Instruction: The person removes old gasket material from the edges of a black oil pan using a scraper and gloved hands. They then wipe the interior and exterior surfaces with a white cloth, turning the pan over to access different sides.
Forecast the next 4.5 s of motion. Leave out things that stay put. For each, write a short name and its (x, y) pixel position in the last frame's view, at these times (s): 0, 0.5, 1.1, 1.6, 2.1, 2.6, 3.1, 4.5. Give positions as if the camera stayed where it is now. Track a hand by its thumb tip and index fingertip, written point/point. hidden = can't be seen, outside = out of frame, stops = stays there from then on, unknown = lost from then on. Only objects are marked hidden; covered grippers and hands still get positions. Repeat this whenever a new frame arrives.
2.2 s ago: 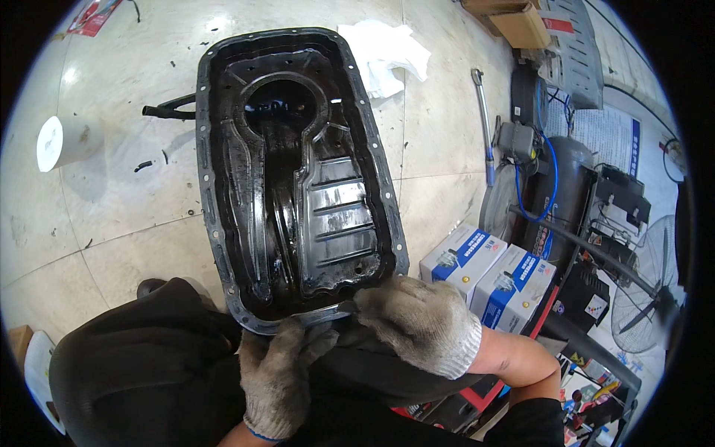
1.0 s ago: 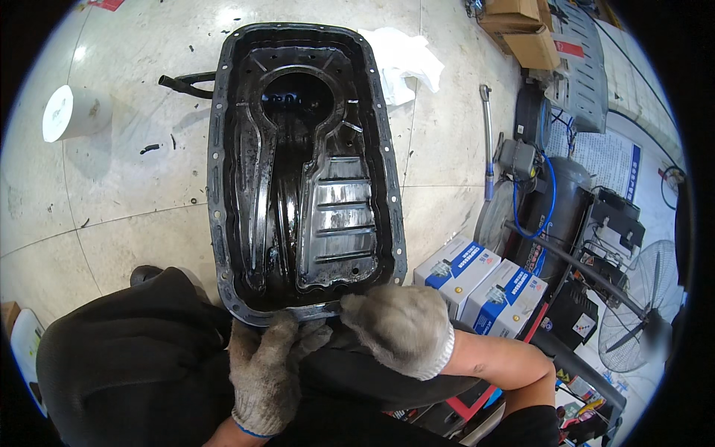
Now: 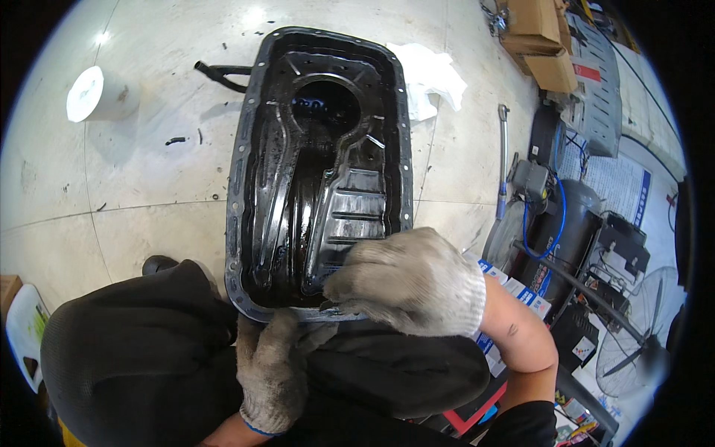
black oil pan: (322, 179) (309, 177) (311, 177) (316, 179) (335, 181) (341, 181) stops
flat dark scraper blade: (327, 305) (285, 311) (300, 308) (345, 306) (365, 310) (356, 315) (347, 313) (357, 308)
left hand: (283, 306)/(282, 282) (264, 301)/(267, 279) (272, 300)/(278, 279) (271, 298)/(277, 282) (311, 303)/(303, 284) (331, 304)/(332, 291) (332, 302)/(335, 291) (331, 303)/(324, 279)
right hand: (358, 307)/(341, 286) (305, 304)/(295, 295) (325, 303)/(312, 293) (373, 308)/(356, 295) (380, 326)/(376, 303) (365, 336)/(368, 315) (352, 336)/(356, 315) (371, 328)/(372, 307)

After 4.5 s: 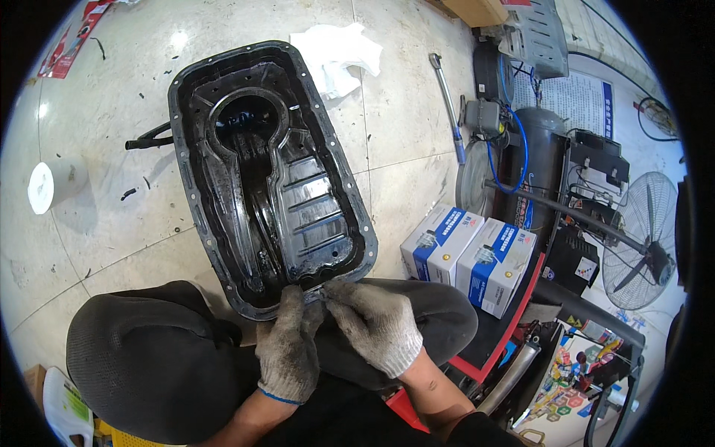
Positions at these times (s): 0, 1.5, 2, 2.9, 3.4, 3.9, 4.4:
flat dark scraper blade: (318, 293) hidden (311, 296) hidden hidden hidden (378, 246)
left hand: (293, 295)/(284, 274) (304, 327)/(282, 282) (292, 304)/(285, 280) (312, 332)/(293, 292) (304, 329)/(287, 297) (308, 326)/(290, 290) (298, 315)/(286, 287)
right hand: (336, 307)/(332, 288) (367, 315)/(355, 300) (337, 301)/(327, 283) (346, 332)/(317, 313) (371, 322)/(357, 305) (372, 318)/(356, 303) (386, 249)/(394, 253)

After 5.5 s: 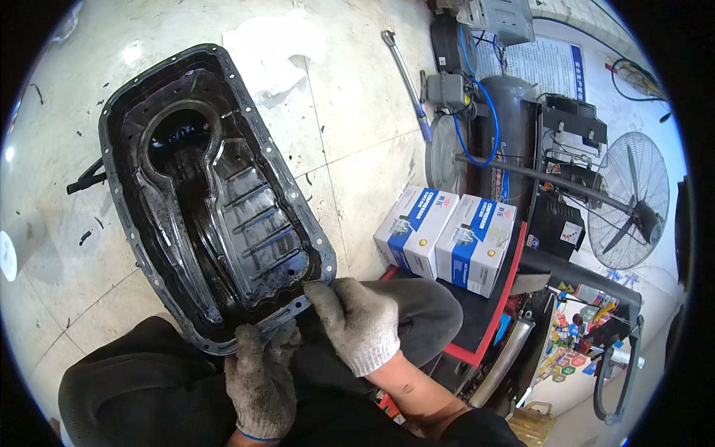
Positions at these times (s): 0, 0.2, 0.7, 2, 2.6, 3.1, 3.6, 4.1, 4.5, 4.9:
black oil pan: (212, 201) (218, 198) (210, 213) (250, 198) (291, 194) (287, 209) (238, 221) (215, 206) (220, 208) (240, 201)
flat dark scraper blade: hidden hidden (354, 235) hidden (321, 210) (320, 185) (292, 155) hidden hidden hidden
left hand: (240, 329)/(254, 306) (244, 328)/(250, 304) (233, 336)/(228, 311) (227, 332)/(237, 312) (228, 332)/(242, 315) (223, 340)/(228, 326) (238, 339)/(229, 324) (213, 336)/(204, 319) (213, 335)/(202, 321) (211, 339)/(189, 321)
right hand: (309, 290)/(327, 300) (280, 337)/(290, 332) (364, 264)/(367, 242) (294, 258)/(314, 252) (343, 243)/(333, 218) (317, 197)/(320, 177) (304, 166)/(295, 161) (235, 116)/(258, 132) (238, 195)/(265, 194) (260, 225)/(277, 224)

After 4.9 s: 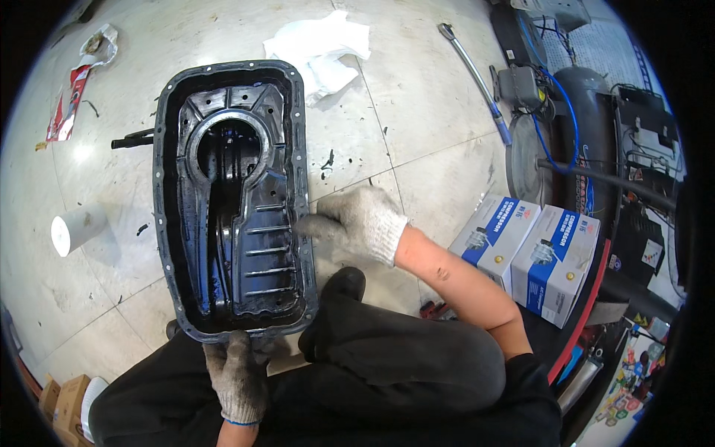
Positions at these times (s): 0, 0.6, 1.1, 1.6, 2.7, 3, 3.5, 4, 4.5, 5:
black oil pan: (235, 201) (295, 190) (303, 188) (288, 180) (223, 180) (241, 150) (263, 132) (258, 133) (273, 142) (264, 142)
flat dark scraper blade: hidden (380, 216) (383, 187) (361, 184) (394, 136) stops
white cloth: (318, 53) (318, 53) (318, 53) (318, 53) (400, 38) (393, 41) (396, 43) (295, 118) (252, 89) (260, 180)
left hand: (241, 335)/(226, 315) (202, 327)/(176, 302) (205, 325)/(176, 300) (214, 327)/(187, 299) (218, 313)/(209, 294) (239, 282)/(228, 256) (189, 261)/(177, 246) (208, 38)/(191, 35) (258, 29)/(227, 42) (273, 32)/(240, 53)
right hand: (298, 229)/(325, 229) (360, 229)/(369, 201) (370, 194)/(376, 173) (364, 188)/(363, 178) (415, 48)/(425, 34) (413, 48)/(414, 36) (396, 70)/(414, 51) (326, 135)/(316, 108) (267, 107)/(276, 77) (281, 207)/(280, 196)

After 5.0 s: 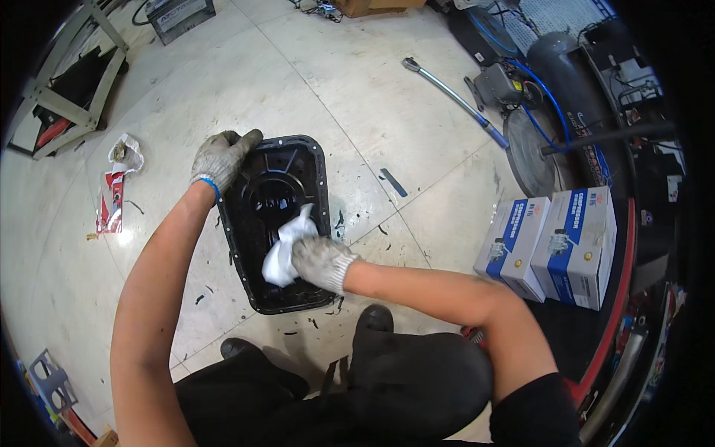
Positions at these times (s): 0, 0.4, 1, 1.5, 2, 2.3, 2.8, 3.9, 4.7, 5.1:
black oil pan: (276, 223) (270, 227) (268, 215) (327, 213) (300, 215) (301, 222) (312, 234) (323, 240) (324, 232) (324, 230)
white cloth: (287, 248) (265, 212) hidden hidden hidden hidden (281, 228) hidden hidden hidden
left hand: (259, 135)/(242, 153) (260, 137)/(247, 150) (256, 140)/(246, 152) (264, 151)/(261, 170) (252, 153)/(246, 169) (254, 157)/(246, 175) (263, 166)/(251, 183) (254, 180)/(259, 184) (250, 183)/(256, 183) (239, 190)/(244, 193)
right hand: (308, 267)/(306, 258) (271, 234)/(276, 225) (260, 191)/(268, 171) (299, 210)/(296, 207) (276, 190)/(283, 174) (278, 201)/(288, 190) (279, 222)/(277, 218) (284, 204)/(288, 192) (266, 230)/(263, 221) (276, 235)/(270, 230)

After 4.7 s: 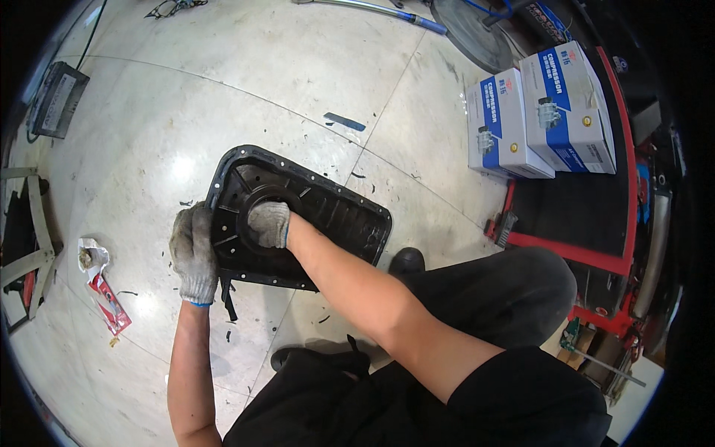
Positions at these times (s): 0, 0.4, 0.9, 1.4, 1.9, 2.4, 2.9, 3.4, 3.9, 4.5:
black oil pan: (295, 220) (297, 215) (311, 213) (306, 218) (303, 217) (310, 226) (302, 229) (301, 232) (305, 222) (297, 213)
left hand: (200, 213)/(207, 207) (195, 225)/(204, 222) (208, 211)/(214, 209) (209, 207)/(213, 203) (197, 210)/(203, 206) (204, 235)/(210, 230) (208, 236)/(213, 228) (209, 246)/(210, 239) (211, 247)/(214, 240) (199, 247)/(203, 241)
right hand: (250, 235)/(242, 228) (261, 234)/(253, 232) (270, 227)/(271, 220) (262, 217)/(269, 198) (238, 195)/(239, 189) (261, 223)/(258, 218) (264, 229)/(261, 223) (243, 232)/(239, 218) (258, 224)/(255, 220) (247, 224)/(239, 222)

